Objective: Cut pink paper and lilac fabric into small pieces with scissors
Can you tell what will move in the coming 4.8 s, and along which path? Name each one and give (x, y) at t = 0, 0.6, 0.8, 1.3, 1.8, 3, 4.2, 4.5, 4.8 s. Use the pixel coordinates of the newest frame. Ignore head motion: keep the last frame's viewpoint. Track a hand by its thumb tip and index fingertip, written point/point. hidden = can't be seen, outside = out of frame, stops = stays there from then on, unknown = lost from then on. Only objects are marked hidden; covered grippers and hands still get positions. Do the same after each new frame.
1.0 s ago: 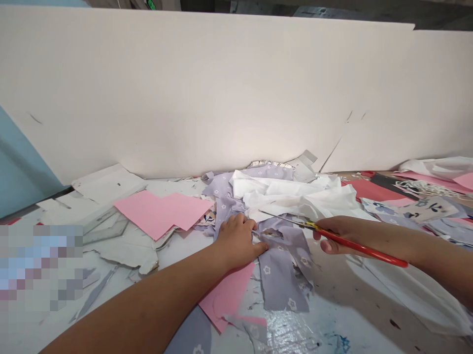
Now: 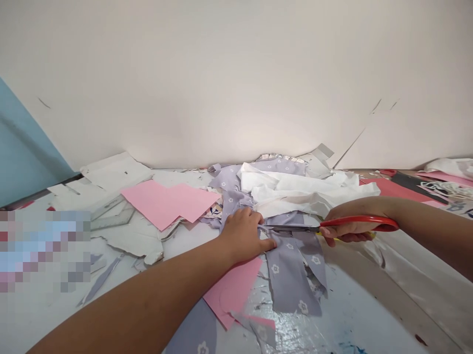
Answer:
red and yellow handled scissors: (322, 227) (318, 226) (316, 225) (313, 225) (314, 226) (348, 231) (282, 213) stops
left hand: (278, 243)/(265, 225) (278, 243)/(264, 223) (278, 244)/(263, 224) (278, 246)/(262, 224) (278, 246)/(262, 224) (276, 241)/(262, 224) (265, 224)/(263, 225) stops
right hand: (320, 234)/(338, 249) (315, 230)/(333, 249) (313, 228)/(332, 248) (311, 227)/(332, 248) (312, 229)/(335, 249) (356, 234)/(371, 231) (273, 231)/(279, 224) (271, 229)/(278, 224) (271, 231)/(275, 225)

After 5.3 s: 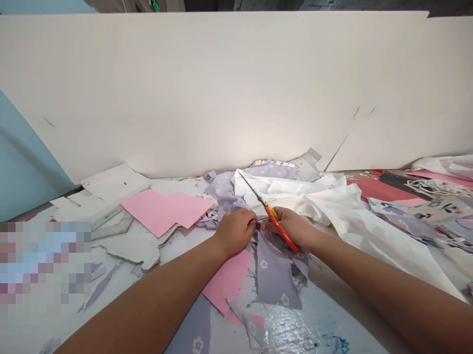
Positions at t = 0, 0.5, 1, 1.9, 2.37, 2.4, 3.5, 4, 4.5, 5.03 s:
red and yellow handled scissors: (272, 215) (310, 178) (275, 227) (281, 237) stops
small pink paper rectangle: (228, 278) (228, 278) (228, 278) (226, 267) (206, 267) (206, 267) (208, 274) (207, 296) (211, 292) (211, 286)
small lilac floral fabric piece: (276, 270) (265, 223) (221, 266) (215, 261) (207, 262) (207, 262) hidden (169, 314) (178, 320) (193, 270)
left hand: (254, 220)/(256, 224) (262, 229)/(259, 229) (217, 260)/(219, 253) (207, 265)/(198, 267) (187, 264)/(175, 258) (186, 265)/(175, 256) (170, 296)/(177, 287) (172, 282)/(183, 270) (182, 286)/(183, 273) (187, 287)/(174, 258)
right hand: (262, 228)/(272, 222) (286, 187)/(299, 190) (277, 228)/(283, 226) (241, 244)/(241, 239) (231, 254)/(235, 257) (231, 257)/(233, 257) (232, 275)/(237, 258) (230, 281)/(233, 256) (234, 272)/(239, 249) (231, 277)/(236, 248)

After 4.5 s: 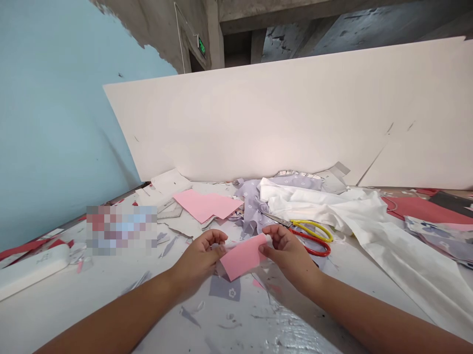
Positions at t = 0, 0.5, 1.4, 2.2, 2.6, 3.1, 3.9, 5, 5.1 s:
small lilac floral fabric piece: (221, 269) (230, 243) (243, 265) (241, 271) (240, 242) (239, 270) (239, 268) (241, 262) (241, 263)
left hand: (228, 243)/(225, 240) (229, 247)/(219, 231) (230, 247)/(220, 231) (230, 246)/(223, 229) (228, 244)/(223, 229) (227, 246)/(224, 233) (230, 250)/(231, 237) (228, 244)/(228, 229) (228, 244)/(228, 229)
right hand: (260, 245)/(264, 233) (258, 247)/(261, 232) (258, 251)/(264, 233) (256, 249)/(259, 240) (255, 247)/(256, 237) (254, 249)/(257, 240) (254, 247)/(258, 240) (259, 241)/(261, 236) (259, 242)/(261, 235)

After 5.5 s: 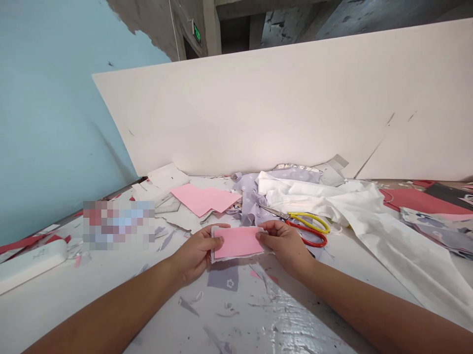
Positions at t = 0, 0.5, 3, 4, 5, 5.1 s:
red and yellow handled scissors: (296, 222) (296, 222) (270, 220) (263, 229) stops
small pink paper rectangle: (238, 242) (238, 243) (199, 211) (210, 216) stops
small lilac floral fabric piece: (238, 257) (240, 255) (221, 198) (197, 244) stops
left hand: (226, 240)/(227, 225) (230, 244)/(234, 231) (197, 217)/(194, 214) (202, 219)/(200, 206) stops
right hand: (256, 234)/(259, 230) (256, 230)/(257, 225) (264, 226)/(271, 230) (257, 229)/(271, 244) stops

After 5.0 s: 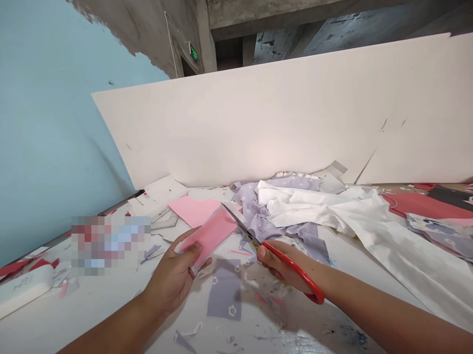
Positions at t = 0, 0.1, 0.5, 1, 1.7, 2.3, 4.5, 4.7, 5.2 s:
red and yellow handled scissors: (264, 247) (264, 247) (264, 246) (264, 248) (263, 248) (262, 250) hidden (261, 254) (268, 237)
small pink paper rectangle: (210, 235) (210, 235) (209, 235) (207, 235) (205, 234) (204, 234) (217, 242) stops
left hand: (202, 240)/(198, 225) (202, 241)/(198, 225) (201, 240)/(197, 226) (198, 239)/(195, 223) (197, 239)/(193, 223) (199, 240)/(194, 235) (205, 244)/(207, 229) (206, 244)/(209, 230) (207, 246)/(208, 233)

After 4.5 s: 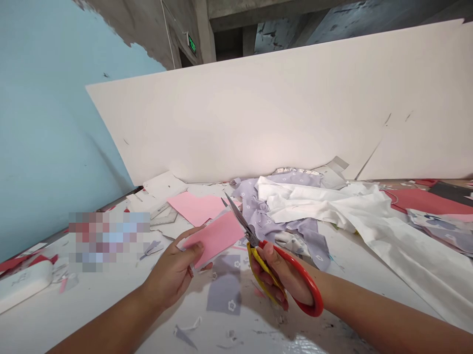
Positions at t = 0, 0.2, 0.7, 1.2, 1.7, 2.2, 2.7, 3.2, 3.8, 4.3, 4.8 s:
red and yellow handled scissors: hidden (261, 250) (268, 233) (276, 227) (278, 226) (285, 217) (283, 208) (282, 220) (277, 226) stops
small pink paper rectangle: (216, 238) (216, 239) (216, 240) (236, 269) (241, 272) (250, 263) (239, 243) (231, 230) (233, 232) stops
left hand: (204, 240)/(206, 225) (205, 240)/(208, 226) (206, 242)/(207, 229) (220, 265)/(225, 251) (224, 258)/(230, 246) (263, 239)/(254, 246) (249, 218)/(244, 227) (234, 205)/(232, 213) (234, 206)/(236, 211) (238, 208)/(240, 212) (238, 208)/(241, 209)

